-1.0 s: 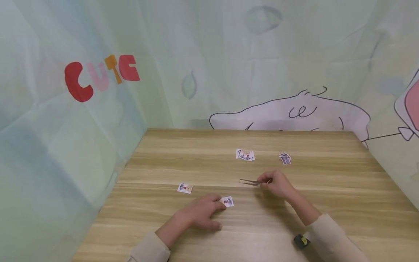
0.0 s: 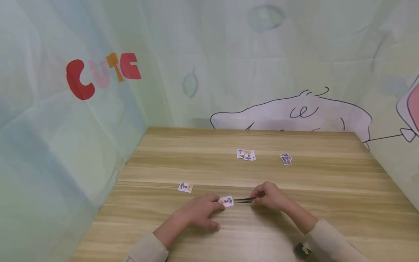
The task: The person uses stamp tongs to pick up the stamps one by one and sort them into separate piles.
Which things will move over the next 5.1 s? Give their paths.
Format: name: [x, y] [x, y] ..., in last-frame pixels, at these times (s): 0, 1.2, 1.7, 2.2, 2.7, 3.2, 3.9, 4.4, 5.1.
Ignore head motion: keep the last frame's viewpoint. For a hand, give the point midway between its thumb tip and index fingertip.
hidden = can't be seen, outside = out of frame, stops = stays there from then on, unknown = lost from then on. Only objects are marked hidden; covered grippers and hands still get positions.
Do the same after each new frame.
metal stamp tongs: [245, 200] [244, 200] [245, 196] [248, 192] [252, 185] [255, 179] [260, 171] [264, 164] [266, 160]
white and orange illustrated stamp: [227, 202] [227, 202] [227, 198] [230, 191] [233, 184] [238, 176] [244, 167] [248, 160] [252, 155]
left hand: [214, 214] [214, 214] [213, 211] [208, 207] [203, 203] [196, 201] [188, 200] [183, 197] [181, 198]
right hand: [243, 200] [241, 198] [244, 196] [247, 191] [250, 186] [254, 180] [258, 172] [261, 166] [264, 162]

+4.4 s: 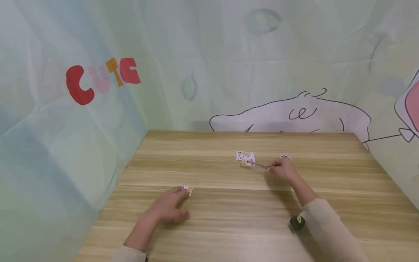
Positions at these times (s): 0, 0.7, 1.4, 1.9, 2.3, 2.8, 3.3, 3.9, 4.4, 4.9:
metal stamp tongs: [263, 166] [265, 162] [264, 161] [267, 162] [265, 164] [266, 165] [264, 171] [256, 176] [246, 180] [234, 184]
right hand: [261, 168] [263, 164] [261, 164] [264, 165] [263, 166] [265, 167] [263, 172] [254, 178] [244, 182] [232, 185]

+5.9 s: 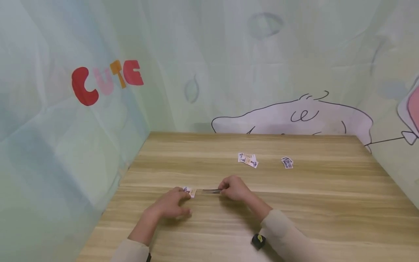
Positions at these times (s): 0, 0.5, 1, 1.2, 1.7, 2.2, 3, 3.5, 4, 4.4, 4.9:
metal stamp tongs: [213, 191] [207, 192] [204, 192] [203, 192] [204, 193] [208, 193] [225, 187] [237, 183] [250, 176] [257, 170] [260, 167]
white and orange illustrated stamp: [189, 191] [189, 191] [189, 191] [189, 192] [189, 192] [193, 191] [211, 182] [222, 177] [236, 169] [243, 161] [246, 159]
left hand: [184, 203] [183, 203] [183, 202] [183, 202] [183, 201] [185, 201] [196, 192] [203, 191] [209, 186] [214, 182] [216, 182]
right hand: [213, 191] [206, 192] [203, 192] [203, 192] [203, 192] [208, 194] [225, 188] [236, 185] [248, 178] [254, 172] [256, 169]

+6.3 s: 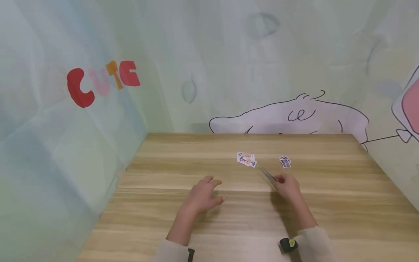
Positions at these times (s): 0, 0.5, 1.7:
metal stamp tongs: [270, 177] [287, 180] [310, 185]
left hand: [214, 189] [207, 189] [185, 188]
right hand: [266, 181] [284, 186] [305, 192]

